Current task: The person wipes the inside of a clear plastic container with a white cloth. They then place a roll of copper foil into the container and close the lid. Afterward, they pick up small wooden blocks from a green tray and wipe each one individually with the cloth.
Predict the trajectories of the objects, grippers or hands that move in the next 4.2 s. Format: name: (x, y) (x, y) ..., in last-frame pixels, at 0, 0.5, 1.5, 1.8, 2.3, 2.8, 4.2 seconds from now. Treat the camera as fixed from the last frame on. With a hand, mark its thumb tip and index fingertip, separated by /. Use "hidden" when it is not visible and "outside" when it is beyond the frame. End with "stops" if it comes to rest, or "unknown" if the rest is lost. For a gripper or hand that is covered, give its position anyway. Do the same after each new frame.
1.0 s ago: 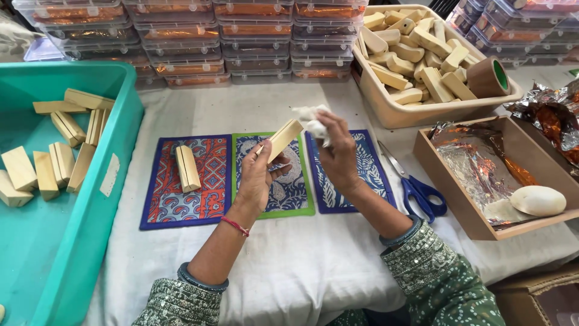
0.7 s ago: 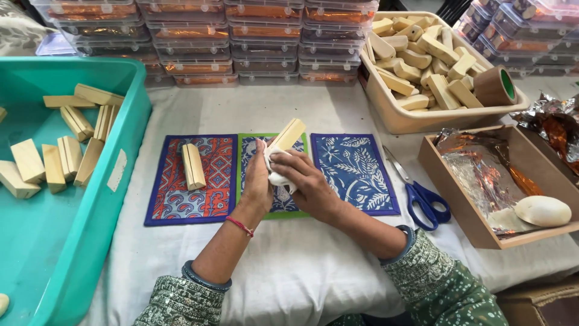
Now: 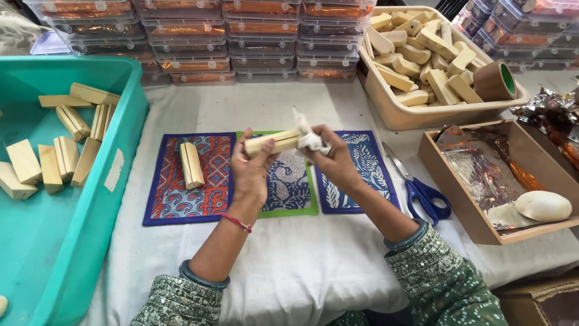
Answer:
grooved light wooden block: (272, 143) (267, 145) (289, 163) (275, 168) (279, 172) (292, 176) (298, 147)
white cloth: (309, 136) (268, 173) (321, 126) (282, 149) (285, 153) (309, 150) (329, 126)
left hand: (270, 142)/(253, 129) (249, 139)/(268, 141) (281, 145)/(298, 153) (265, 147)/(278, 148) (270, 146)/(285, 153) (304, 166)/(306, 169) (296, 157)/(295, 147)
right hand: (303, 149)/(302, 138) (281, 186)/(262, 169) (321, 137)/(320, 117) (292, 172)/(282, 150) (296, 171)/(286, 154) (309, 158)/(304, 145) (327, 131)/(328, 123)

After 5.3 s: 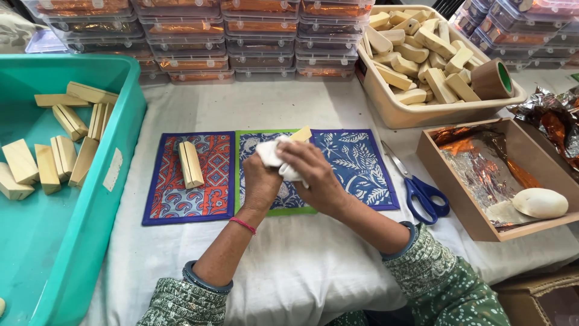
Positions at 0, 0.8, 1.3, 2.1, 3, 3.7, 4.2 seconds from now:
grooved light wooden block: (289, 145) (293, 145) (286, 148) (286, 147) (288, 144) (299, 156) (277, 140)
white cloth: (279, 157) (318, 130) (299, 135) (308, 126) (313, 125) (321, 138) (290, 161)
left hand: (288, 158)/(284, 149) (275, 143)/(290, 145) (270, 143)/(285, 148) (268, 141)/(284, 138) (269, 140)/(285, 139) (293, 152)/(298, 150) (274, 151)/(273, 139)
right hand: (297, 169)/(280, 148) (316, 136)/(316, 118) (307, 154)/(297, 130) (313, 142)/(305, 122) (315, 141)/(305, 121) (311, 141)/(316, 129) (280, 181)/(286, 137)

